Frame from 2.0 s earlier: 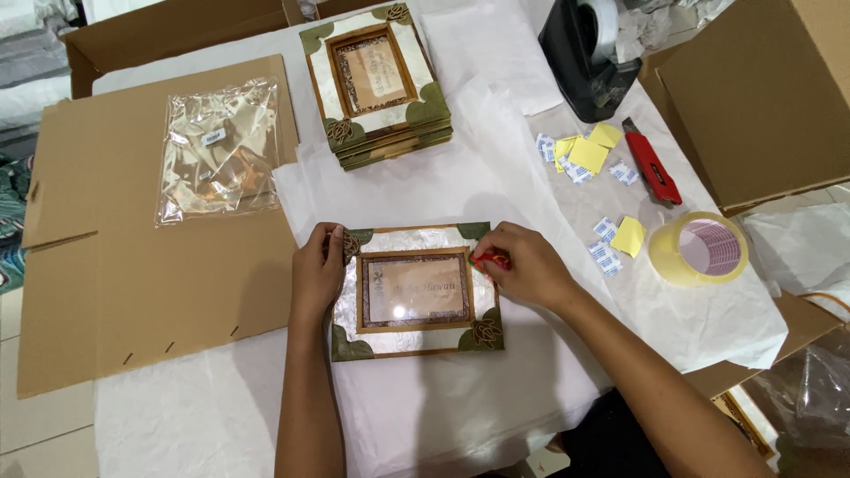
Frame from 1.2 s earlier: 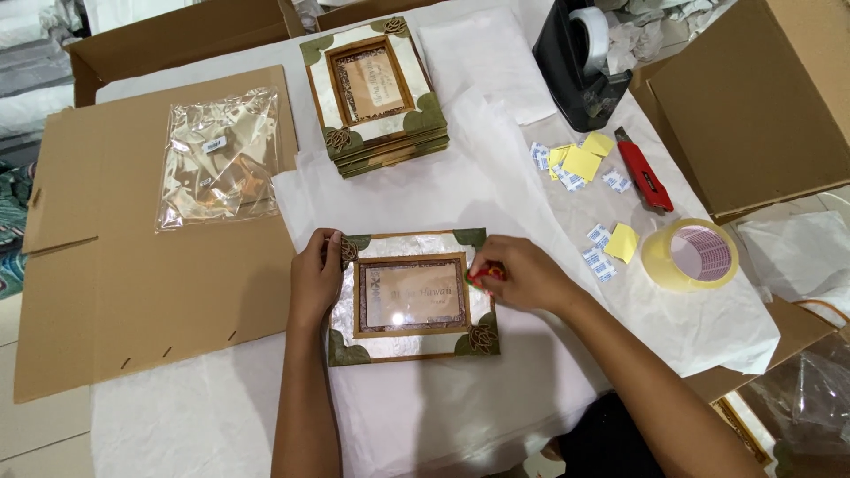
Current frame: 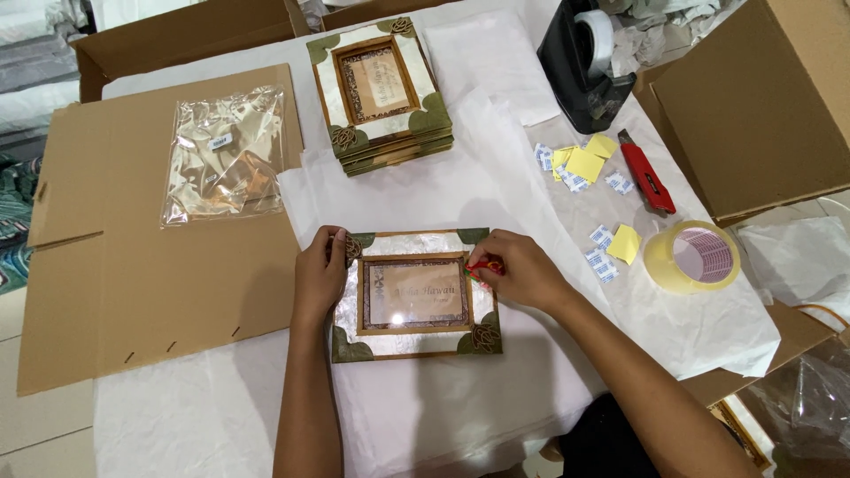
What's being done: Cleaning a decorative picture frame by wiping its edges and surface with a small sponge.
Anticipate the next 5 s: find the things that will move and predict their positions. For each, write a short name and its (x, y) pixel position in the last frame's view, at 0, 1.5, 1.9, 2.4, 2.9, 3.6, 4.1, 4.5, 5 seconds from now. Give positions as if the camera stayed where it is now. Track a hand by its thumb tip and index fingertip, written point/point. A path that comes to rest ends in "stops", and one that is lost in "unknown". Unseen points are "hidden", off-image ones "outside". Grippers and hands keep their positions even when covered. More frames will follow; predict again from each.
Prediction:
small red and green sponge: (485, 266) (488, 257) (489, 281) (488, 253) (489, 280) (489, 279) (487, 270) (486, 254) (491, 289)
right hand: (481, 274)/(474, 265) (486, 262)/(481, 250) (489, 291)/(479, 284) (487, 258)/(478, 246) (486, 286)/(471, 282) (486, 283)/(476, 280) (487, 277)/(478, 271) (486, 257)/(477, 251) (491, 299)/(478, 295)

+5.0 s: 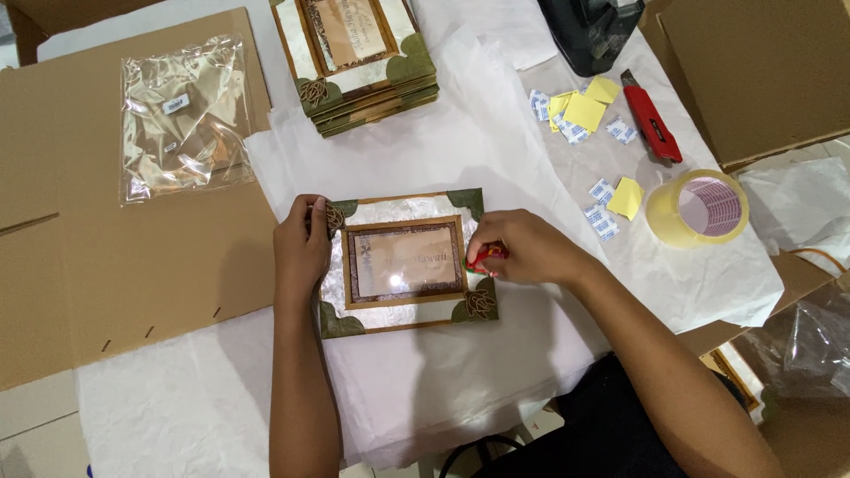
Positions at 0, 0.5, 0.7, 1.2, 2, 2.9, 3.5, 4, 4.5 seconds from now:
small red and green sponge: (485, 256) (481, 216) (485, 231) (484, 234) (486, 262) (481, 277) (475, 223) (483, 259) (472, 230)
right hand: (485, 266)/(471, 263) (482, 223)/(475, 214) (484, 239)/(475, 232) (484, 241)/(475, 234) (485, 270)/(475, 259) (485, 282)/(472, 279) (478, 229)/(469, 221) (483, 266)/(473, 263) (474, 230)/(465, 231)

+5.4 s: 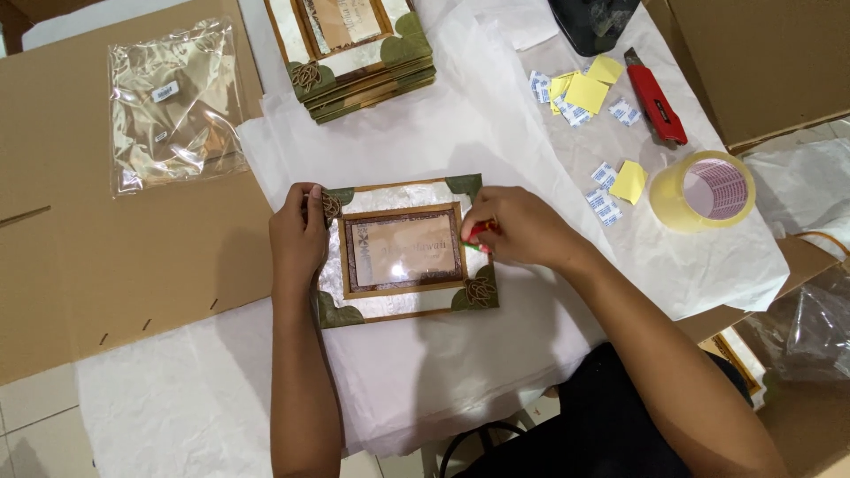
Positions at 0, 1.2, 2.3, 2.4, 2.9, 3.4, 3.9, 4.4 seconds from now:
small red and green sponge: (478, 235) (484, 219) (482, 217) (482, 213) (489, 245) (497, 191) (487, 206) (493, 205)
right hand: (480, 241)/(469, 242) (485, 224)/(474, 224) (486, 222)/(473, 218) (485, 219)/(474, 215) (490, 252)/(474, 252) (495, 191)/(483, 185) (483, 209)/(472, 203) (490, 214)/(479, 202)

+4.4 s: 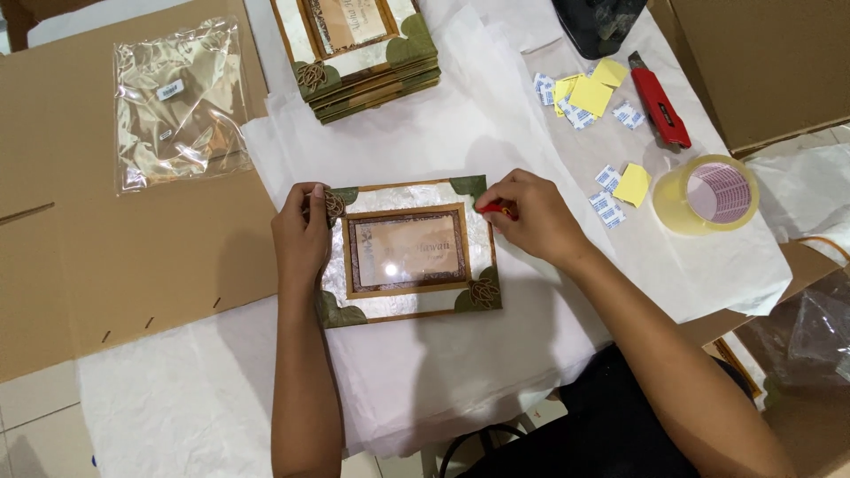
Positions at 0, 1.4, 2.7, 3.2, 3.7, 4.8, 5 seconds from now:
white picture frame with green corners: (406, 251) (410, 238) (411, 228) stops
small red and green sponge: (495, 208) (510, 215) (501, 210) (510, 203) (516, 193) stops
left hand: (315, 191)/(326, 192) (338, 202)/(337, 237) (347, 206)/(336, 233) stops
right hand: (493, 217)/(482, 206) (510, 226)/(501, 217) (500, 214)/(492, 205) (511, 204)/(503, 198) (514, 195)/(506, 187) (510, 204)/(505, 201) (509, 201)/(504, 196)

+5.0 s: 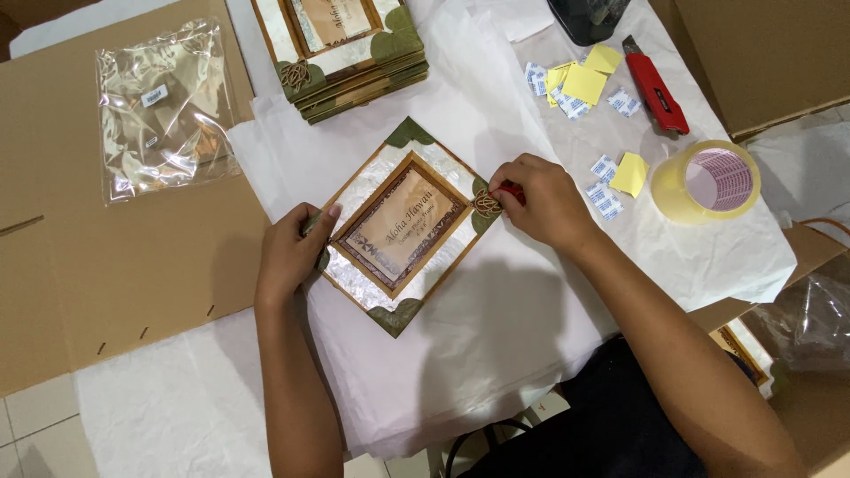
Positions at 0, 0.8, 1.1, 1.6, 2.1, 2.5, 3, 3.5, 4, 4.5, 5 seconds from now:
small red and green sponge: (510, 191) (516, 185) (506, 188) (509, 186) (497, 190) (508, 189) (499, 202) (498, 205) (488, 202) (500, 203) (515, 197)
right hand: (502, 194)/(496, 189) (508, 192)/(505, 181) (499, 195)/(493, 185) (503, 200)/(498, 188) (493, 193)/(487, 185) (503, 196)/(497, 185) (495, 207)/(490, 194) (490, 211)/(484, 200) (483, 203)/(478, 198) (492, 208)/(490, 197) (507, 204)/(503, 196)

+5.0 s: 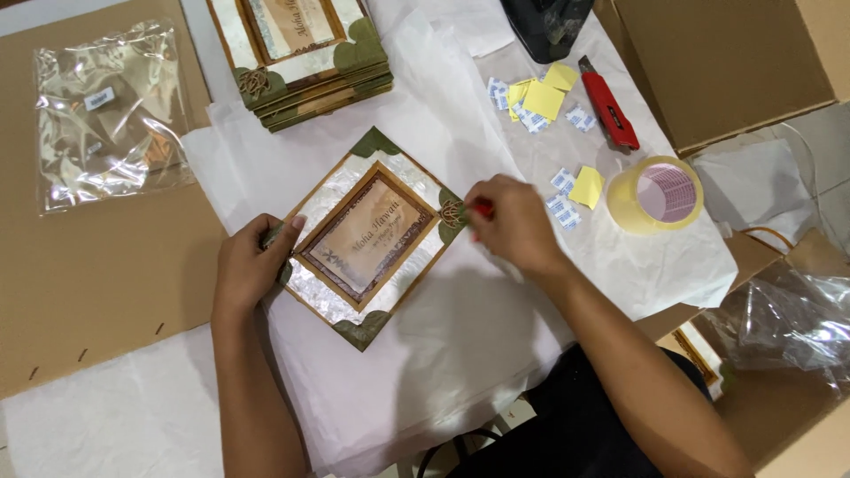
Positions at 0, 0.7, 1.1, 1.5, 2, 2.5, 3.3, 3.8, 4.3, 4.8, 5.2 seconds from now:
small red and green sponge: (479, 208) (481, 207) (478, 214) (482, 206) (470, 218) (450, 244) (429, 254) (422, 252) (376, 299) (350, 312) (341, 301)
left hand: (300, 220)/(288, 245) (301, 219)/(291, 244) (300, 219)/(290, 244) (300, 219)/(289, 244) (299, 220)/(290, 244) (300, 222)/(290, 243) (300, 225)/(294, 247) (279, 219)/(296, 242) (260, 227)/(287, 219) (250, 219)/(287, 218) (245, 219)/(290, 219)
right hand: (472, 215)/(467, 207) (465, 217)/(464, 205) (460, 230)/(455, 218) (469, 215)/(463, 203) (470, 225)/(462, 216) (447, 240)/(441, 233) (424, 260)/(426, 250) (427, 264)/(419, 256) (384, 313)/(380, 311) (362, 332)/(347, 335) (363, 317)/(337, 316)

